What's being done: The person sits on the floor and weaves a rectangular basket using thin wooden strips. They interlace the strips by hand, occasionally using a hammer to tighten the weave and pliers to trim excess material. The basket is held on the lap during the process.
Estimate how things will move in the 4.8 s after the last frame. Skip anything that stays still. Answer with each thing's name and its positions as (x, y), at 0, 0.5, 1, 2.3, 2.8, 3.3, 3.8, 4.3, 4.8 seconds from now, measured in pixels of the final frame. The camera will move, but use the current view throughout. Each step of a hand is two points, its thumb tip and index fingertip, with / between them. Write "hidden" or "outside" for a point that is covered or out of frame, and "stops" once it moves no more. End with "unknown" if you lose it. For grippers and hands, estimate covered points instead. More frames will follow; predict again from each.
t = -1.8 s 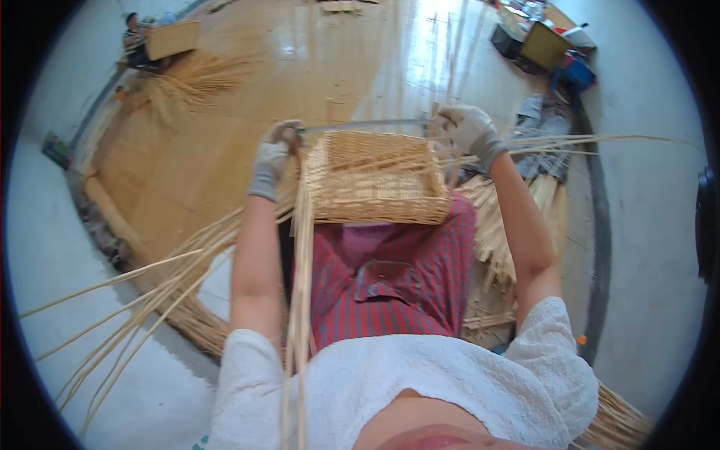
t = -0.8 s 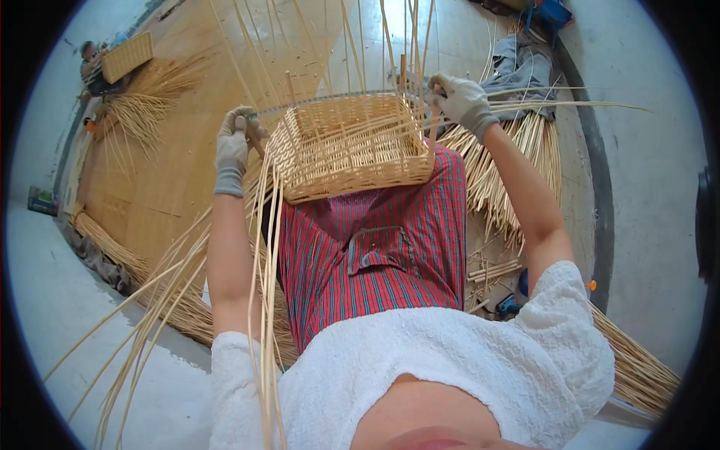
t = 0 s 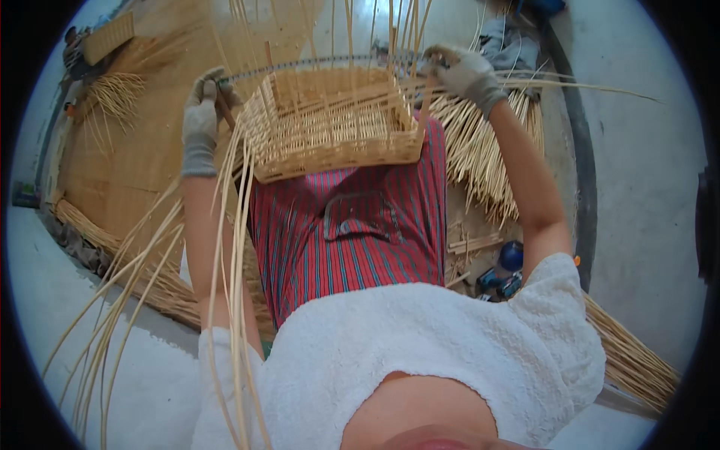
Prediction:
white tape measure: (436, 63) (447, 64) (448, 63) (415, 228) stops
left hand: (211, 82)/(222, 73) (209, 85)/(208, 74) (215, 81)/(210, 69) (296, 105)/(264, 87) (292, 145)/(281, 137) (297, 148)/(296, 152) (293, 142)/(284, 136) (344, 124)/(340, 144) (369, 115)/(364, 107)
right hand: (423, 65)/(428, 50) (442, 58)/(434, 49) (445, 58)/(434, 44) (254, 54)/(258, 40) (356, 155)/(349, 147) (370, 156)/(374, 144) (387, 125)/(384, 115) (354, 57)/(352, 29) (477, 126)/(475, 124)

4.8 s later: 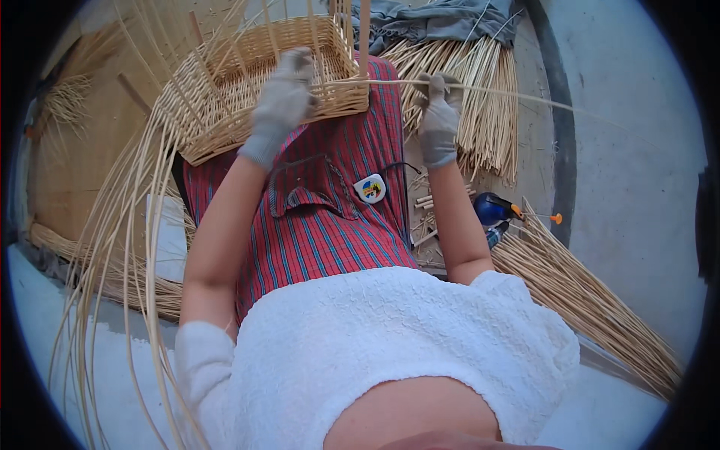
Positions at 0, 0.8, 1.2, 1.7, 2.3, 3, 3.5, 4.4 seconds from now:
rectangular wicker basket with loose strip ends: (259, 90) (258, 84) (257, 90) (263, 79) (262, 88) (271, 84) (264, 88) (286, 81)
left hand: (307, 73)/(302, 65) (299, 110)/(300, 61) (292, 112)/(294, 68) (248, 130)/(233, 93) (327, 111)/(324, 62) (350, 106)/(350, 57) (343, 114)/(343, 50) outside
right hand: (435, 74)/(433, 72) (312, 109)/(306, 55) (312, 110)/(305, 64) (250, 120)/(238, 84) (387, 62)/(380, 53) (415, 36)/(382, 36) (455, 46)/(433, 35) (335, 63)/(346, 55)

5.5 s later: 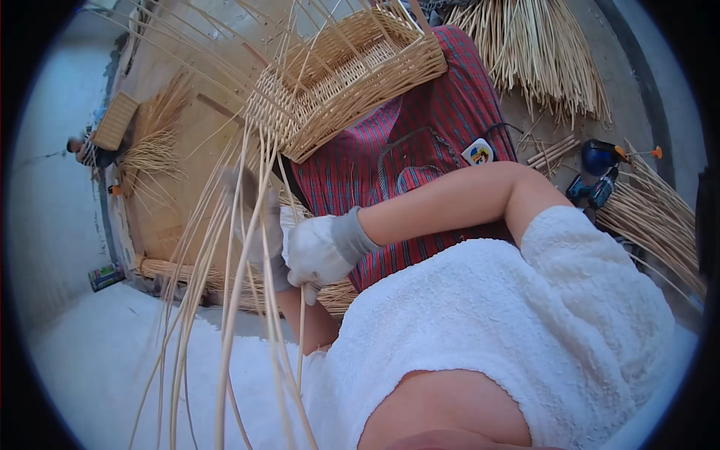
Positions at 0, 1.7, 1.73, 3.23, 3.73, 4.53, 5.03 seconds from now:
rectangular wicker basket with loose strip ends: (343, 81) (309, 85) (314, 81) (334, 74) (328, 68) (339, 72) (344, 69)
left hand: (256, 194)/(241, 177) (305, 129)/(295, 138) (306, 133)/(300, 138) (378, 57)/(383, 74) (354, 84)/(337, 86) (319, 163)/(283, 150) (318, 161)/(295, 149)
right hand: (312, 305)/(305, 283) (291, 52)/(282, 33) (319, 49)/(310, 32) (371, 3)/outside (470, 29)/(462, 32) (265, 91)/(314, 70) (186, 94)/(195, 78)

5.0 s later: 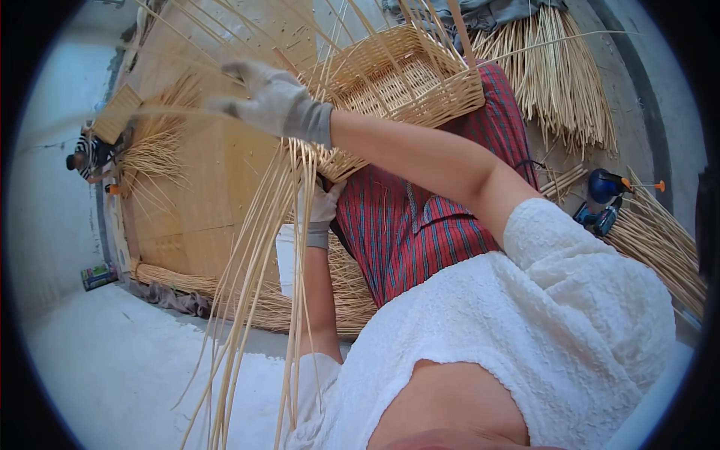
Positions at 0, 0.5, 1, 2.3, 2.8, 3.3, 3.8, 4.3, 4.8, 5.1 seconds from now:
rectangular wicker basket with loose strip ends: (385, 92) (381, 98) (385, 88) (379, 94) (377, 101) (379, 101) (372, 105) (376, 101) (375, 106) (380, 103)
left hand: (342, 183)/(318, 168) (344, 176)/(322, 166) (349, 124)/(353, 131) (392, 97)/(387, 102) (443, 72)/(441, 82) (441, 94)/(427, 62) (463, 77)/(455, 54) (371, 90)/(390, 86) (448, 17)/(435, 2) (326, 201)/(318, 196)
right hand: (217, 101)/(225, 83) (429, 85)/(424, 83) (315, 58)/(300, 42) (484, 67)/(474, 57) outside (503, 37)/(498, 27) (520, 74)/(516, 75) (451, 76)/(456, 62) (445, 56)/(452, 51) (459, 60)/(465, 44)

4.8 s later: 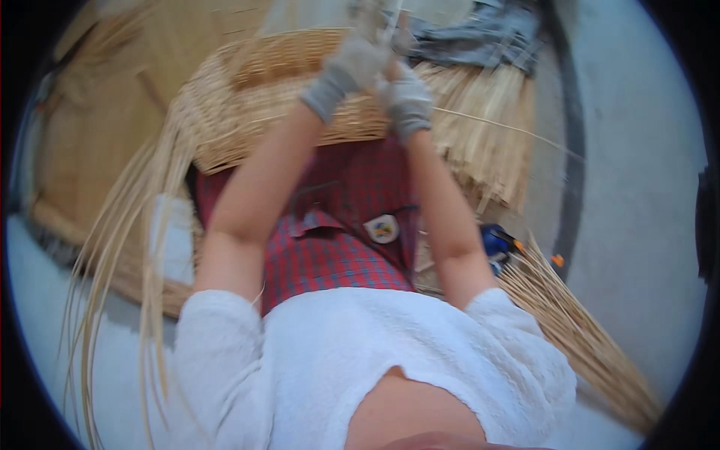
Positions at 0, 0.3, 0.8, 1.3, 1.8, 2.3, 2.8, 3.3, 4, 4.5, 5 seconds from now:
rectangular wicker basket with loose strip ends: (287, 99) (292, 97) (293, 97) (293, 97) (289, 90) (286, 95) (291, 90) (287, 91) (292, 93) (289, 94) (273, 90)
left hand: (399, 38)/(397, 19) (199, 183)/(195, 175) (176, 213)/(155, 195) (152, 206)/(154, 191) (243, 138)/(233, 140) (227, 124)/(217, 122) (275, 112)/(276, 115) (269, 81)/(251, 79) (337, 94)/(328, 102) (190, 142)/(192, 134) (156, 193)/(159, 182)
right hand: (377, 75)/(387, 73) (387, 84)/(402, 71) (198, 322)/(193, 309) (359, 74)/(315, 87) (322, 96)/(323, 90) (217, 36)/(209, 6) (306, 69)/(313, 43) (351, 103)/(343, 95) (415, 101)/(414, 87) (252, 201)/(235, 184) (190, 194)/(186, 187)

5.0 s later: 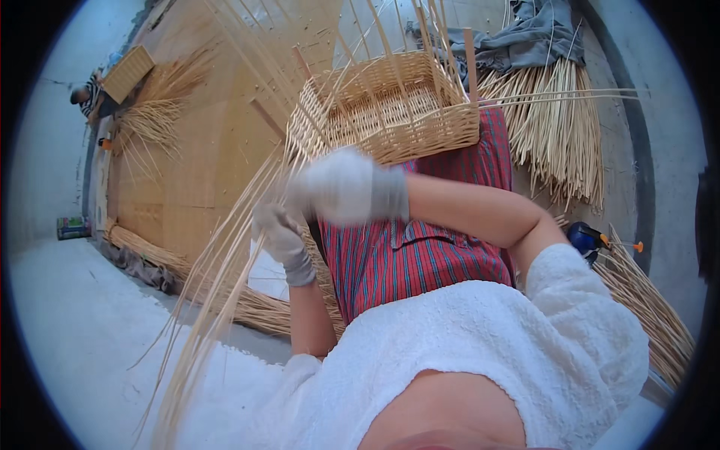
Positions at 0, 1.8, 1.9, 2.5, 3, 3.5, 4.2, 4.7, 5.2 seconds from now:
left hand: (273, 208)/(272, 199) (446, 138)/(456, 101) (445, 138)/(456, 102) (235, 126)/(224, 113) (240, 77)/(252, 76) (248, 90)/(241, 85) (300, 211)/(290, 194) (266, 210)/(267, 196) (349, 153)/(326, 148)
right hand: (314, 205)/(311, 198) (474, 58)/(468, 24) (478, 66)/(473, 34) (449, 17)/(456, 19) (464, 26)/(467, 25) (470, 40)/(475, 19) (316, 310)/(304, 298) (420, 96)/(407, 105) (425, 113)/(422, 105)

